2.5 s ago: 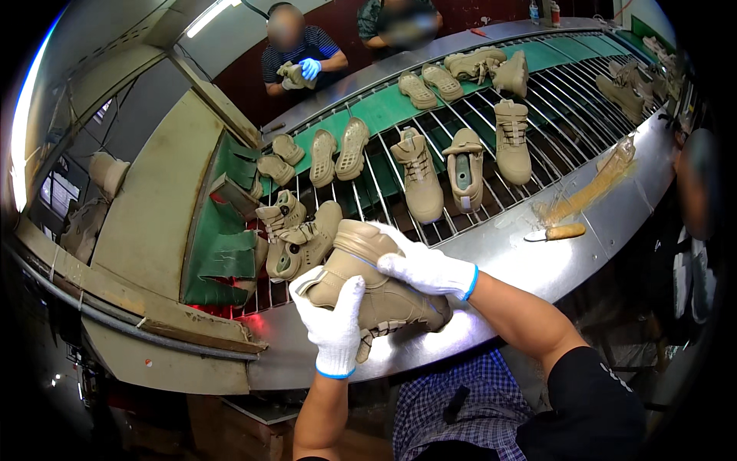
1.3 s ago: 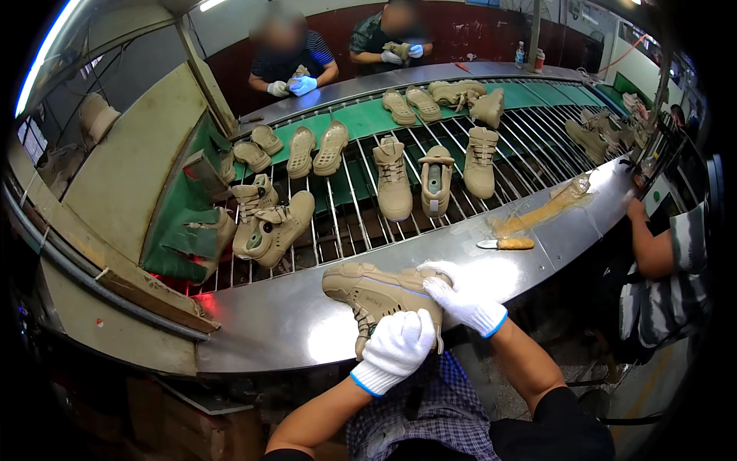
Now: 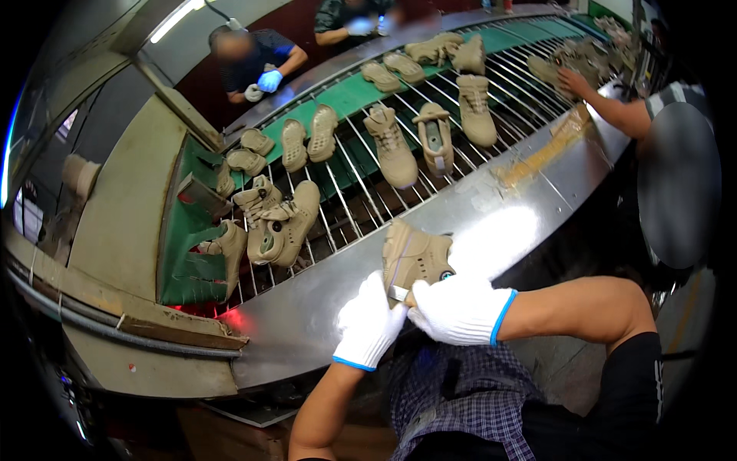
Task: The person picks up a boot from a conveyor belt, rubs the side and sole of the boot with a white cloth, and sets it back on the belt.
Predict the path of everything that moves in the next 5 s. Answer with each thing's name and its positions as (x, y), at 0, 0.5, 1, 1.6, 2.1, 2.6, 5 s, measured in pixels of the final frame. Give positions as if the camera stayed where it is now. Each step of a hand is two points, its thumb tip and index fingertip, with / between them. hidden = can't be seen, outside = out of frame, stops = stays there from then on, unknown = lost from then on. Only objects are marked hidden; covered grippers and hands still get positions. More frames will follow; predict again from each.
tan lace-up boot with sole: (415, 263) (418, 276) (416, 279) (411, 283) (410, 296) (391, 296) (533, 79)
wooden-handled knife: (408, 297) (440, 244) (433, 251) (433, 260) (446, 265) (490, 225) (490, 225)
left hand: (410, 298)/(380, 274) (423, 285)/(380, 248) (415, 287)/(378, 243) (422, 280)/(397, 224) (419, 284)/(414, 234) (320, 291)/(316, 287) (335, 294)/(335, 290)
right hand: (423, 305)/(435, 290) (450, 254)/(459, 238) (439, 265)/(450, 256) (437, 273)/(444, 260) (454, 276)/(466, 263) (420, 253)/(418, 240) (500, 125)/(500, 116)

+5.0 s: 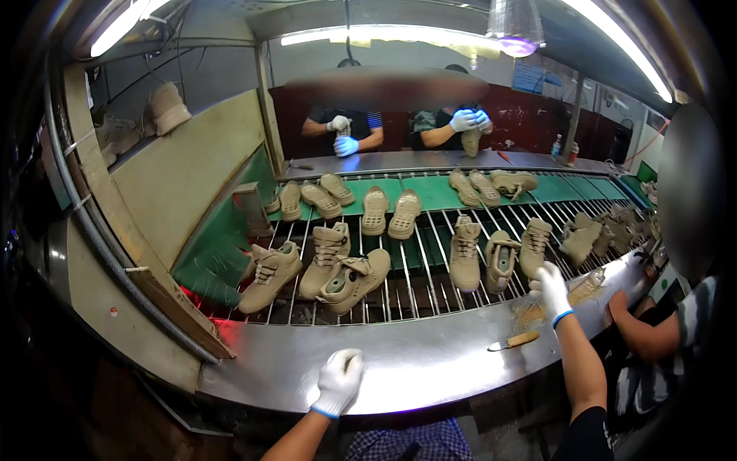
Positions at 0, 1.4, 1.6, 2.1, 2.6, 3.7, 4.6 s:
tan rubber sole: (374, 211) (400, 330) (371, 354) (308, 364) stops
tan rubber sole: (404, 214) (431, 323) (429, 351) (374, 376) (374, 376) (385, 374) (476, 420)
tan lace-up boot upper: (464, 254) (464, 254) (464, 254) (464, 254) (486, 254) (466, 407) (490, 440)
left hand: (356, 358)/(355, 355) (398, 327)/(381, 299) (361, 357)/(353, 323) (317, 387)/(302, 368) (376, 376)/(362, 364) (377, 319)/(362, 304) (459, 409)/(469, 388)
right hand: (538, 270)/(539, 262) (414, 379)/(410, 372) (416, 384)/(421, 370) (408, 353)/(414, 332) (481, 237)/(503, 231) (442, 409)/(439, 399) (500, 424)/(476, 433)

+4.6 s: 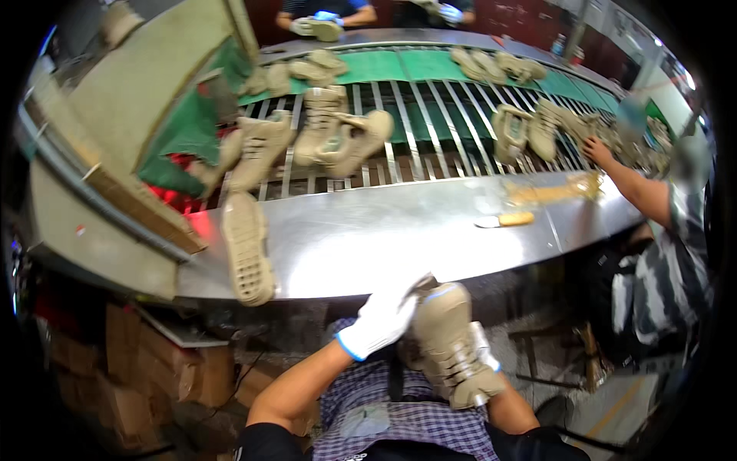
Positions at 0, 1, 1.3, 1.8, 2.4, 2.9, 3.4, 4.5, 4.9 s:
tan rubber sole: (417, 311) (449, 287) (468, 279) (452, 299) (450, 289) (447, 298) (476, 288) (382, 336) (392, 329)
tan lace-up boot upper: (449, 343) (454, 346) (448, 340) (412, 366) (418, 358) (422, 362) (436, 370) (390, 392) (405, 380)
left hand: (414, 298)/(426, 274) (423, 342)/(423, 286) (412, 316)/(398, 269) (347, 302)/(333, 278) (354, 294)/(351, 283) (353, 308)/(350, 293) (375, 292)/(393, 289) (401, 351)/(416, 311) (397, 371)/(416, 328)
right hand: (465, 325)/(440, 333) (445, 337)/(421, 341) (433, 326)/(413, 326) (402, 337)/(407, 308) (419, 345)/(411, 313) (410, 349)/(402, 312) (404, 364)/(402, 304) (452, 328)/(436, 304) (454, 313)/(443, 284)

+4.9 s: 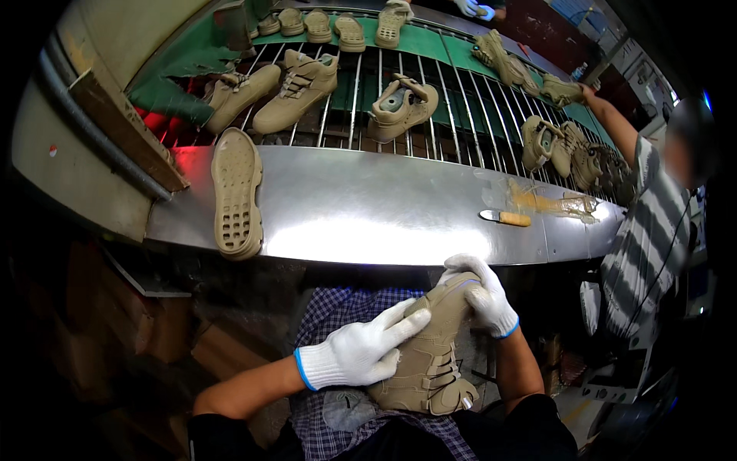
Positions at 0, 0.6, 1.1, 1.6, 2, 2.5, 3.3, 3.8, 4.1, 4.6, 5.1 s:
wooden-handled knife: (507, 218) (507, 218) (507, 218) (507, 218) (507, 218) (507, 218) (507, 218) (491, 204) (511, 190) (477, 213) (469, 205)
tan rubber sole: (421, 305) (393, 297) (455, 257) (432, 347) (420, 335) (413, 327) (427, 329) (448, 141) (473, 131) (483, 143) (446, 127)
tan lace-up boot upper: (428, 360) (411, 354) (396, 252) (428, 289) (420, 286) (406, 289) (402, 298) (417, 176) (449, 162) (463, 175) (410, 157)
left hand: (397, 348)/(425, 305) (453, 260)/(446, 253) (371, 202)/(400, 206) (418, 330)/(428, 294) (408, 351)/(405, 315) (404, 349)/(390, 314) (400, 325)/(408, 245) (440, 212)/(403, 158) (461, 193)/(442, 140) (470, 206)/(464, 165) (422, 181)/(390, 129)
right hand: (461, 294)/(446, 264) (412, 307)/(442, 235) (495, 330)/(469, 282) (415, 371)/(431, 324) (414, 354)/(439, 311) (413, 350)/(427, 300) (417, 348)/(394, 282) (498, 217)/(500, 202) (503, 214)/(514, 191) (465, 241)/(472, 204) (474, 224)/(482, 198)

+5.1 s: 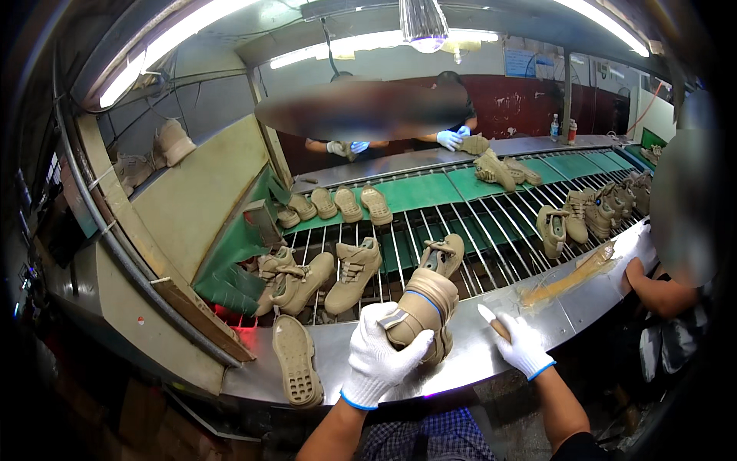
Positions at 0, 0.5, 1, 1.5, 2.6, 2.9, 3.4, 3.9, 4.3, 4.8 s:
wooden-handled knife: (496, 325) (518, 316) (518, 316) (518, 316) (518, 316) (518, 316) (518, 316) (518, 316) (511, 331) (438, 379)
tan rubber sole: (435, 290) (433, 298) (409, 280) (381, 301) (464, 300) (478, 333) (442, 344) (400, 342) (414, 344) (391, 350)
tan lace-up boot upper: (415, 322) (417, 318) (390, 317) (362, 326) (452, 333) (469, 355) (432, 366) (399, 363) (412, 373) (398, 381)
left hand: (429, 334)/(395, 308) (433, 324)/(400, 296) (390, 310)/(359, 288) (346, 307)/(321, 294) (467, 357)/(448, 329) (494, 383)/(501, 360) (468, 403)/(481, 385) (436, 391)/(440, 368) (416, 375)/(406, 332) (422, 375)/(429, 324)
right hand: (504, 339)/(505, 315) (423, 270)/(415, 263) (397, 281)/(391, 255) (414, 345)/(411, 321) (474, 304)/(470, 288) (503, 332)/(503, 321) (478, 353)/(479, 347) (475, 327)/(476, 317) (516, 346)/(513, 339) (424, 369)/(419, 377)

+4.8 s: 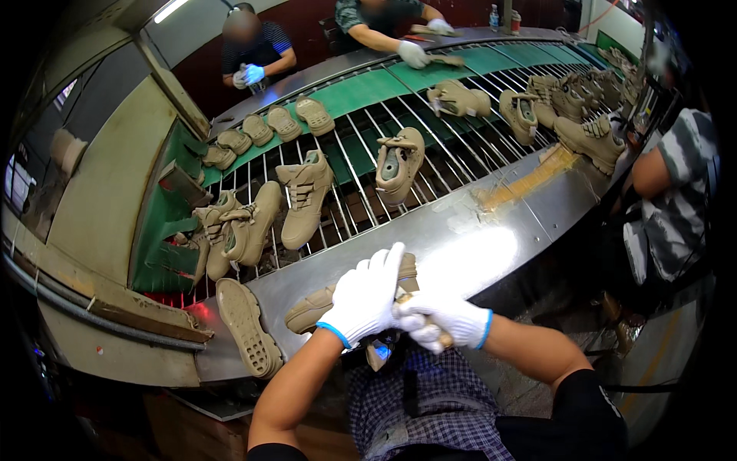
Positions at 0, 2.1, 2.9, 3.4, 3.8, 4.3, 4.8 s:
wooden-handled knife: (419, 316) (359, 330) (346, 308) (321, 324) (438, 239) (457, 244) hidden
tan rubber sole: (357, 287) (347, 285) (348, 292) (346, 289) (325, 297) (362, 306) (453, 199)
tan lace-up boot upper: (374, 323) (349, 319) (355, 331) (346, 331) (348, 322) (343, 326) (429, 211)
left hand: (401, 309)/(394, 246) (325, 305)/(332, 287) (334, 299)/(342, 288) (324, 285)/(325, 279) (277, 317)/(273, 308) (278, 255)/(297, 268) (304, 318)/(301, 312)
right hand: (401, 305)/(396, 315) (351, 317)/(348, 332) (378, 315)/(381, 302) (356, 319)/(358, 313) (448, 241)/(448, 220) (379, 316)/(364, 317) (489, 217)/(455, 214)

